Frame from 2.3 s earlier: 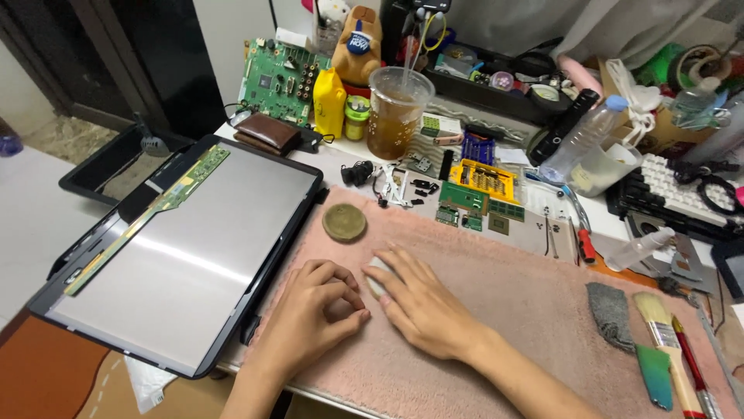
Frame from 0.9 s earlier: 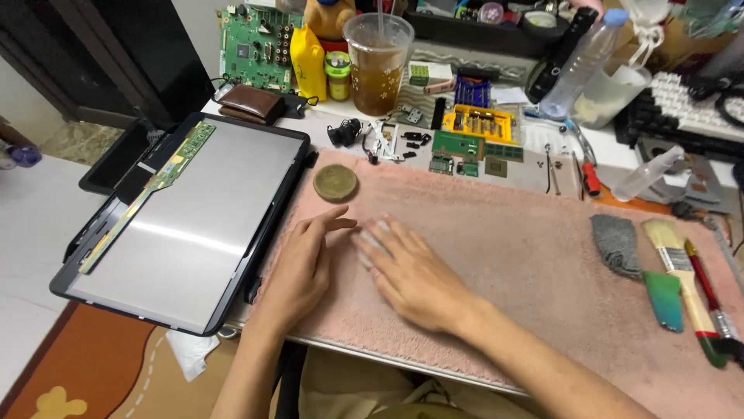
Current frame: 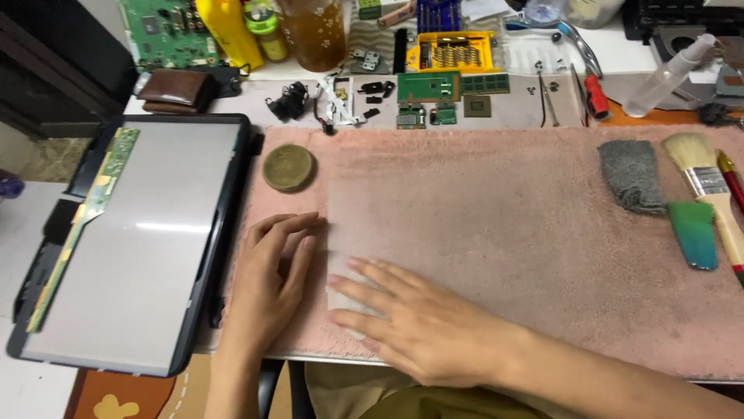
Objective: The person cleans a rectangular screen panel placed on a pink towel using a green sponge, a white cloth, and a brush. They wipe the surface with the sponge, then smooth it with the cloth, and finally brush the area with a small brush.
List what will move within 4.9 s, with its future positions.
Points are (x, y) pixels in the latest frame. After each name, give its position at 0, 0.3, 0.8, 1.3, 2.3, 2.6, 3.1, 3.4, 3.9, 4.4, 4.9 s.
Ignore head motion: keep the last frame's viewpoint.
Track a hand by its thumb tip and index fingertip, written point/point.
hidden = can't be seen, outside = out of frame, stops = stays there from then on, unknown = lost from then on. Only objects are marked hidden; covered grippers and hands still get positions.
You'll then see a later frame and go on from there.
round white and yellow sponge pad: (363, 307) (359, 288) (389, 281) (387, 228) (373, 241) (355, 209) (401, 220) (380, 219) (400, 247) (424, 261) (422, 254)
left hand: (310, 242)/(320, 220) (326, 249)/(337, 236) (337, 274)/(339, 235) (346, 314)/(334, 224) (349, 318)/(334, 224) (355, 316)/(334, 227) (361, 311)/(346, 207) (362, 310)/(347, 199) (360, 313)/(346, 203) (353, 311)/(346, 202) (352, 312)/(347, 209)
right hand: (364, 343)/(327, 309) (368, 329)/(329, 286) (397, 318)/(354, 275) (384, 265)/(352, 223) (365, 262)/(339, 224) (350, 228)/(331, 198) (390, 243)/(370, 204) (373, 245)/(355, 205) (387, 271)/(369, 223) (409, 291)/(390, 244) (411, 289)/(387, 248)

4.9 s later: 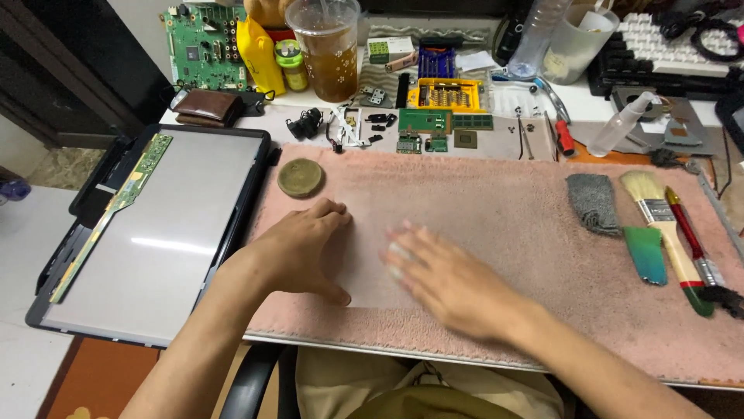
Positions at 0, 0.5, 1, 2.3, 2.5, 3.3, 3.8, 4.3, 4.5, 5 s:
round white and yellow sponge pad: (408, 256) (418, 246) (414, 227) (419, 222) (424, 196) (445, 243) (445, 247) (456, 270) (431, 252) (457, 253)
left hand: (342, 307)/(344, 217) (344, 311)/(349, 215) (385, 301)/(355, 224) (368, 303)/(360, 215) (373, 302)/(359, 211) (371, 303)/(386, 212) (395, 299)/(386, 217) (394, 307)/(386, 216) (397, 244)/(386, 219) (408, 233)/(386, 225)
right hand: (396, 285)/(377, 251) (405, 276)/(389, 238) (402, 252)/(390, 215) (407, 240)/(394, 206) (407, 215)/(403, 185) (428, 262)/(415, 227) (431, 268)/(419, 229) (441, 293)/(431, 251) (418, 275)/(408, 238) (446, 278)/(436, 240)

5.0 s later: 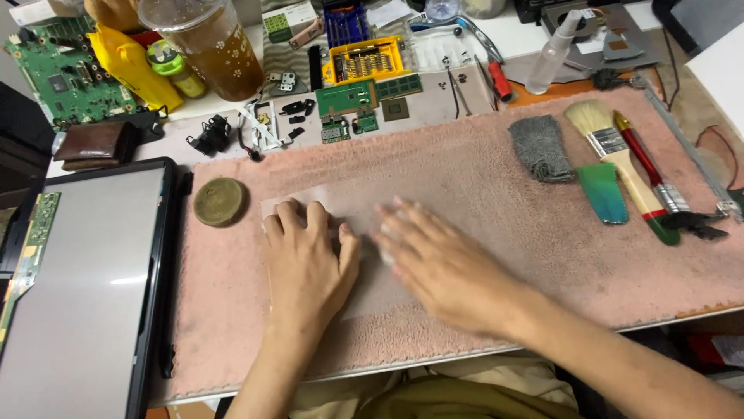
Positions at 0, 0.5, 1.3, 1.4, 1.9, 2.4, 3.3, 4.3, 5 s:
round white and yellow sponge pad: (400, 242) (400, 219) (412, 212) (400, 189) (438, 173) (454, 166) (465, 194) (479, 256) (326, 304)
left hand: (346, 231)/(322, 227) (336, 236)/(320, 222) (360, 233)/(344, 212) (367, 231)/(349, 210) (373, 236)/(352, 204) (357, 233)/(348, 205) (351, 230)/(349, 206) (349, 229)/(349, 207) (314, 218)/(326, 198)
right hand: (394, 272)/(375, 234) (393, 247)/(377, 206) (404, 237)/(383, 199) (393, 212)/(376, 175) (429, 192)/(415, 160) (446, 185)/(432, 151) (454, 212)/(438, 179) (474, 280)/(447, 236) (329, 335)/(292, 300)

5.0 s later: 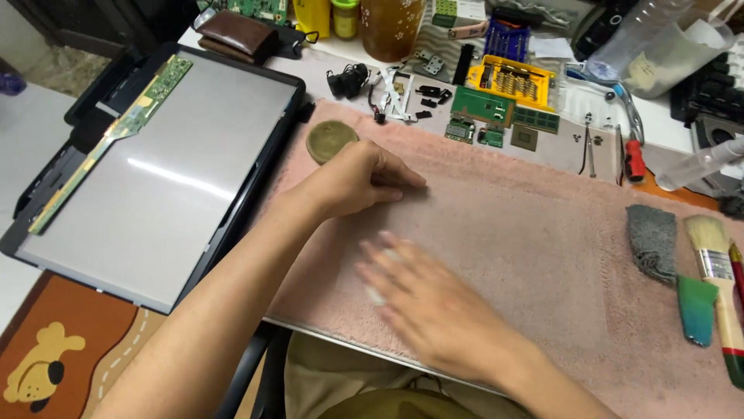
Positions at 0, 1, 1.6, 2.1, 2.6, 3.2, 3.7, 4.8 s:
round white and yellow sponge pad: (389, 282) (541, 291) (432, 260) (440, 252) (579, 269) (378, 216) (585, 252) (566, 214)
left hand: (402, 198)/(423, 185) (359, 276)/(379, 209) (347, 291)/(368, 190) (336, 293)/(367, 180) (332, 297)/(353, 171) (341, 298)/(358, 157) (337, 300)/(363, 176) (397, 293)/(403, 281)
right hand: (379, 312)/(360, 263) (514, 322)/(508, 264) (405, 294)/(391, 243) (412, 284)/(389, 234) (569, 307)/(544, 249) (355, 251)/(350, 223) (560, 277)/(555, 256) (548, 238)/(525, 210)

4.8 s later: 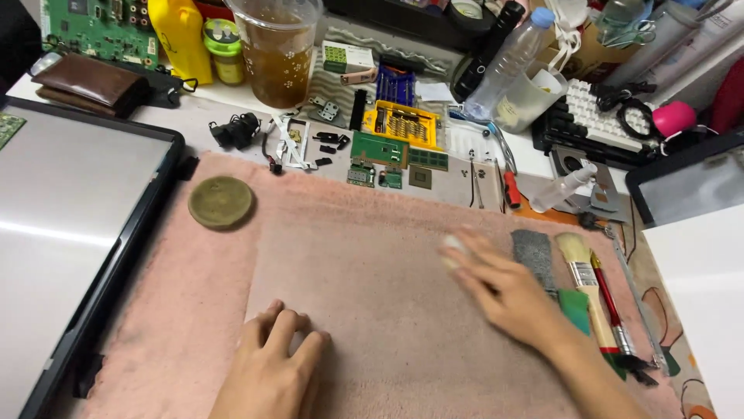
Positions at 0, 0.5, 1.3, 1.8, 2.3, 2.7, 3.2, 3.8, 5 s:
translucent plastic screen sheet: (384, 308) (384, 308) (384, 308) (384, 308) (402, 316) (399, 315) (400, 321) (393, 318) (377, 331)
round white and yellow sponge pad: (460, 254) (293, 242) (515, 305) (653, 291) (642, 303) stops
left hand: (315, 355)/(320, 340) (318, 358)/(322, 341) (252, 296)/(249, 269) (234, 289)/(240, 257) (227, 300)/(237, 266) (228, 310)/(241, 278) (218, 315)/(237, 287) (207, 310)/(223, 295) (214, 304)/(217, 301)
right hand: (450, 274)/(428, 248) (293, 272)/(266, 245) (507, 315)/(512, 273) (629, 285)/(652, 263) (565, 312)/(544, 287) (576, 335)/(557, 295) (565, 345)/(553, 306) (555, 346)/(545, 308) (518, 337)/(505, 306)

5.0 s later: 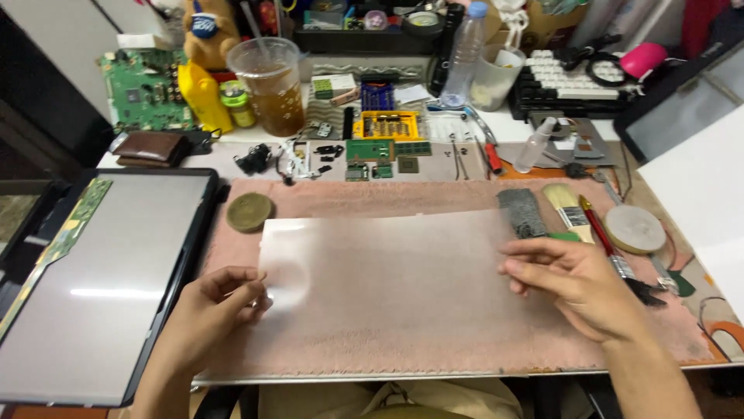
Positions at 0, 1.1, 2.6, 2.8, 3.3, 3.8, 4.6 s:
translucent plastic screen sheet: (389, 285) (402, 269) (386, 265) stops
small clear spray bottle: (534, 145) (534, 145) (534, 145) (543, 142) (512, 184) (499, 213) (490, 266)
left hand: (262, 283)/(264, 282) (237, 264)/(239, 258) (279, 287)/(282, 273) (280, 287)/(286, 276) stops
right hand: (511, 271)/(500, 250) (567, 245)/(550, 235) (536, 184)/(559, 168) (526, 151)/(564, 102) (507, 189)/(501, 163) (482, 217)/(474, 198) (475, 267)/(457, 247)

